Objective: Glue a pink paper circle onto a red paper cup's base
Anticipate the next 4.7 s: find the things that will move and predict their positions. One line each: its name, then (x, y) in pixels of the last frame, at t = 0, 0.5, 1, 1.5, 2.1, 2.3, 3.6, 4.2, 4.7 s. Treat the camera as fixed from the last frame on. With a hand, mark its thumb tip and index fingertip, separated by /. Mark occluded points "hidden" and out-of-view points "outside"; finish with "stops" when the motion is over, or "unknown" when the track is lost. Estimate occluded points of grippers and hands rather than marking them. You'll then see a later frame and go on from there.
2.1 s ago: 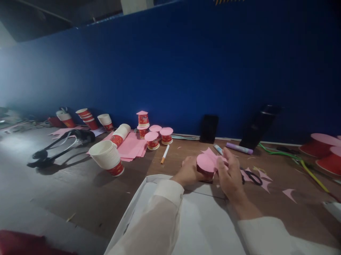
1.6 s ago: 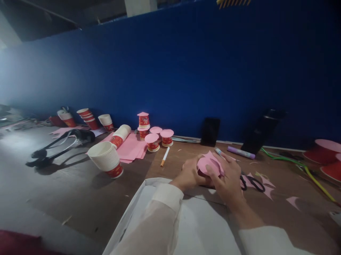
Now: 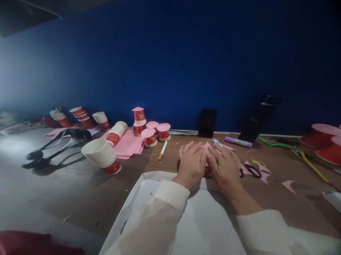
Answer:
left hand: (205, 153)/(207, 148) (202, 151)/(203, 143) (204, 153)/(207, 146) (204, 153)/(207, 148) (203, 153)/(207, 148) (194, 148)/(195, 138) (198, 152)/(196, 140) (207, 155)/(202, 140) (207, 155)/(202, 141)
right hand: (208, 154)/(207, 147) (217, 152)/(214, 142) (215, 153)/(207, 149) (213, 153)/(207, 150) (213, 154)/(207, 148) (233, 150)/(228, 140) (217, 152)/(219, 143) (213, 153)/(220, 142) (212, 154)/(218, 141)

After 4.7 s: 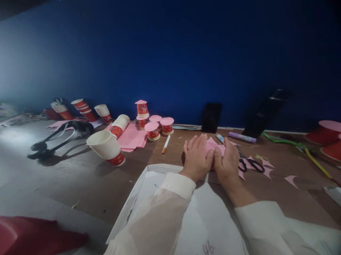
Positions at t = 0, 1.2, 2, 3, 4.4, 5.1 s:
red paper cup with pink circle on its base: (213, 155) (211, 156) (212, 156) (209, 155) (204, 146) (176, 131)
left hand: (211, 150)/(206, 136) (209, 148)/(210, 140) (208, 148)/(211, 139) (203, 143)/(195, 133) (205, 153)/(201, 138) (182, 133)/(170, 128)
right hand: (217, 149)/(223, 136) (217, 148)/(213, 139) (220, 147)/(212, 141) (237, 145)/(236, 135) (230, 144)/(225, 140) (211, 150)/(208, 149)

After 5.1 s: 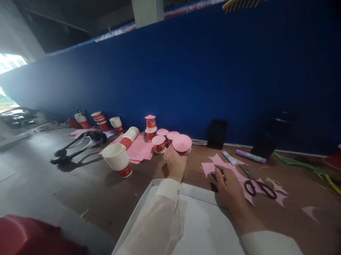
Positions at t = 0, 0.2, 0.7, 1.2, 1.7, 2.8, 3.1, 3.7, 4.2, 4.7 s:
red paper cup with pink circle on its base: (181, 147) (168, 132) (159, 123) stops
red and white paper cup: (113, 152) (113, 152) (113, 152) (113, 152) (113, 152) (113, 152) (116, 153) (117, 151) (114, 146) (204, 139)
left hand: (187, 149)/(176, 143) (173, 132)/(161, 130) (165, 127)/(156, 125) (165, 129)/(156, 127) (163, 130)/(155, 128) (122, 156)/(125, 151) (116, 153)/(116, 157) (110, 155)/(113, 158) (107, 148)/(109, 151) (190, 148)/(190, 146)
right hand: (216, 168)/(214, 166) (216, 169)/(213, 168) (214, 170)/(210, 174) (213, 170)/(209, 174) (213, 170)/(210, 173) (212, 172)/(208, 173) (213, 172)/(209, 170) (213, 172)/(208, 171) (213, 172)/(209, 170) (222, 167)/(219, 162)

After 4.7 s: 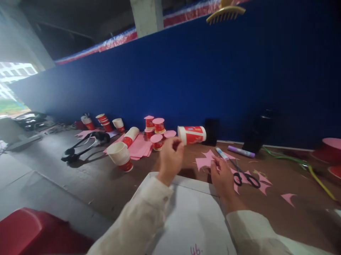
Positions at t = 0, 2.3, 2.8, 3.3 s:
red and white paper cup: (192, 135) (192, 146) stops
pink paper sheet with circles cut out: (213, 161) hidden (224, 157) (225, 157)
left hand: (180, 143)/(180, 141) (191, 152)/(190, 152) stops

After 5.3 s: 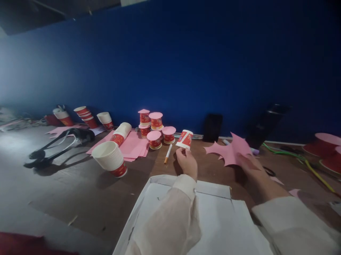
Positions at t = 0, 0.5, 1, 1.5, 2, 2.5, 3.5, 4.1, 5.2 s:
red and white paper cup: (185, 140) (197, 146) (196, 148) (193, 154) (193, 154) (193, 154) (193, 154) (193, 154) (215, 151)
pink paper sheet with circles cut out: hidden (253, 158) (229, 168) (251, 164) stops
white marker with orange end: (168, 154) (168, 154) (168, 154) (170, 150) (174, 141) (230, 161) (246, 160) (236, 160) (243, 165)
left hand: (185, 149)/(186, 149) (194, 152)/(192, 151) (192, 156)/(187, 150) (168, 155)/(168, 153) (171, 149)/(170, 142) (216, 168)/(217, 161) (211, 170)/(207, 175) (196, 156)/(186, 150) (199, 148)/(198, 151)

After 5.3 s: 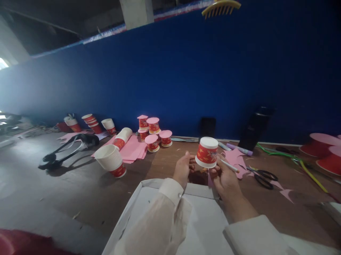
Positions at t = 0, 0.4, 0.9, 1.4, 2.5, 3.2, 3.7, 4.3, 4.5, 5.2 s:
red and white paper cup: (207, 152) (204, 150) (203, 148) (204, 150) (192, 149) (195, 149) (199, 147) (216, 156) (212, 158) (197, 152)
white marker with orange end: (228, 164) (224, 165) (222, 164) (222, 165) (214, 169) (215, 169) (223, 166) (232, 165) (227, 164) (218, 166)
left hand: (190, 148)/(196, 158) (193, 156)/(195, 155) (199, 160)/(201, 160) (195, 157)/(199, 158) (193, 155)/(192, 156) (198, 155)/(199, 160) (204, 161)/(206, 167) (211, 162)/(211, 167) (203, 159)/(204, 161) (193, 158)/(194, 158)
right hand: (213, 154)/(217, 158) (209, 157)/(213, 156) (207, 158)/(212, 156) (207, 159)/(213, 161) (206, 165)/(204, 154) (206, 164)/(205, 155) (212, 158)/(217, 153) (219, 152)/(217, 153) (214, 154)/(214, 152) (209, 163)/(207, 153)

